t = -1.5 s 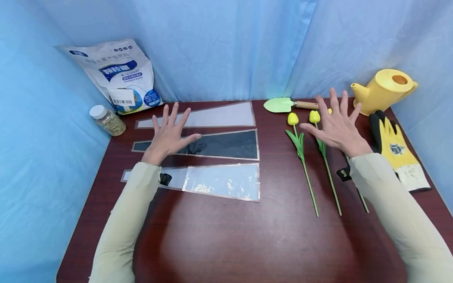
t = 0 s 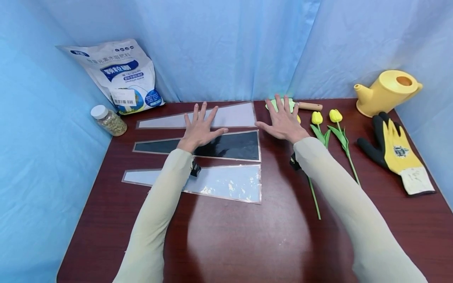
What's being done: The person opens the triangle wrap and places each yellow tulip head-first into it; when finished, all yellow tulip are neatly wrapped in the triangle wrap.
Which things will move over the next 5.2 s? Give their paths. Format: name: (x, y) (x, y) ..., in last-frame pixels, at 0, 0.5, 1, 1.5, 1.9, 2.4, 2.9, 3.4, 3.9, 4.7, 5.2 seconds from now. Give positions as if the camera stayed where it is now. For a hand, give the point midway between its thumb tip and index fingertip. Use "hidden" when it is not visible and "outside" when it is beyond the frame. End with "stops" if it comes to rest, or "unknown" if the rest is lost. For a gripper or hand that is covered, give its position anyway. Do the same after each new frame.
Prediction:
right hand: (265, 111) (259, 114) (256, 116) (254, 119) (253, 119) (254, 115) (256, 118) (255, 117) (256, 109) (254, 102) (252, 99)

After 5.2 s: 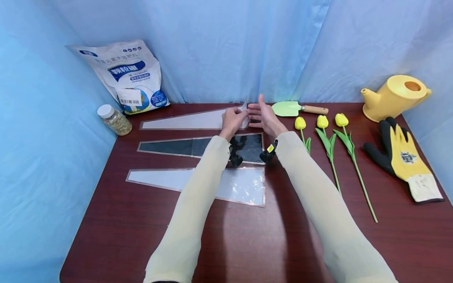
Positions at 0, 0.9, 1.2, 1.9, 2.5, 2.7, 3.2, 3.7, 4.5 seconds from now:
left hand: (250, 114) (246, 116) (247, 117) (245, 114) (243, 115) (241, 117) (243, 119) stops
right hand: (257, 101) (257, 103) (252, 105) (253, 106) (255, 109) (255, 110) (257, 114) (260, 107) (295, 105)

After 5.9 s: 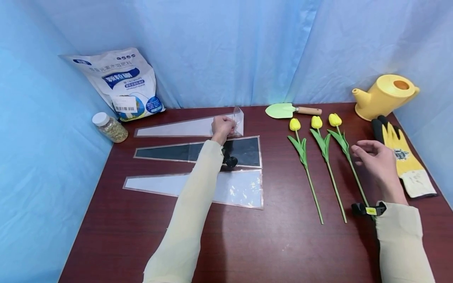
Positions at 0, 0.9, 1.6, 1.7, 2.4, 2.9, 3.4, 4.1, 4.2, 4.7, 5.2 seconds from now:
yellow tulip with green stem: (351, 164) (351, 164) (353, 165) (353, 165) (359, 157) (356, 153) (356, 148) (347, 142) (347, 141) (342, 135) (334, 125)
right hand: (355, 146) (352, 167) (353, 169) (352, 169) (357, 160) (353, 157) (352, 149) (341, 143) (340, 142) (334, 135) (325, 124)

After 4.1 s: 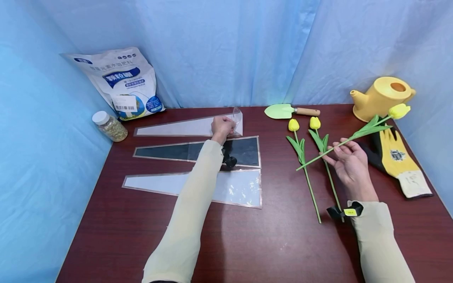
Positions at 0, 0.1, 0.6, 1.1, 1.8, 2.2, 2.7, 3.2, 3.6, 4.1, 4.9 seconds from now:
yellow tulip with green stem: (345, 142) (344, 141) (339, 135) (332, 125) (320, 112) (308, 109) (297, 106) (287, 104) (289, 103) (288, 103) (282, 105)
left hand: (239, 124) (238, 124) (238, 124) (239, 124) (239, 124) (239, 124) (239, 124) (239, 124) (240, 121) (243, 115) (246, 112)
right hand: (338, 143) (338, 142) (332, 135) (323, 125) (310, 114) (300, 109) (290, 105) (281, 106) stops

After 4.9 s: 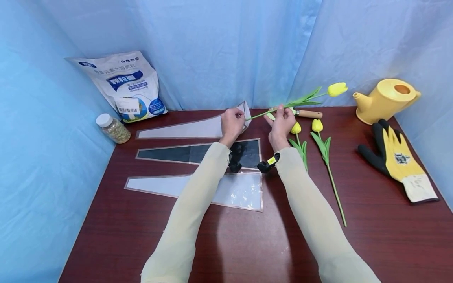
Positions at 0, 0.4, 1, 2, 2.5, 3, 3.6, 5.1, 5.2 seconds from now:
pale pink triangular flower wrap: (206, 128) (207, 129) (207, 128) (208, 127) (208, 127) (208, 126) (211, 125) stops
yellow tulip with green stem: (283, 108) (281, 109) (277, 111) (264, 113) (256, 112) (249, 115) (247, 116) (235, 119) (235, 118)
left hand: (247, 115) (249, 115) (249, 115) (251, 114) (251, 113) (253, 113) (254, 112) (260, 113) (261, 112)
right hand: (282, 107) (285, 107) (285, 104) (284, 102) (277, 102) (271, 105) (274, 108) (266, 111) (266, 111)

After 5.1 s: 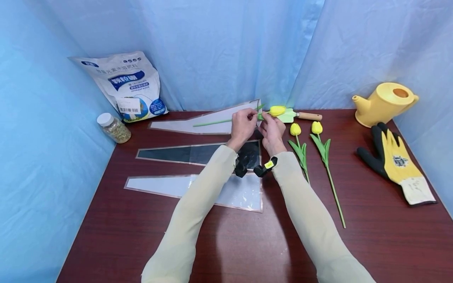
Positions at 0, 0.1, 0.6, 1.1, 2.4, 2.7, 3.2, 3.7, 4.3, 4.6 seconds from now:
pale pink triangular flower wrap: (214, 123) (214, 123) (215, 124) (217, 122) (214, 127) (214, 126) (214, 126) (214, 126) (208, 126) (205, 127)
yellow tulip with green stem: (236, 119) (236, 119) (237, 120) (238, 120) (236, 123) (233, 124) (225, 125) (216, 127) (206, 129) (202, 129)
left hand: (261, 114) (261, 114) (252, 109) (239, 117) (237, 120) (237, 120) (238, 120) (238, 119) (233, 120) (231, 121)
right hand: (266, 112) (266, 112) (267, 112) (270, 113) (285, 110) (283, 110) (276, 114) (271, 114) (260, 120) (260, 125)

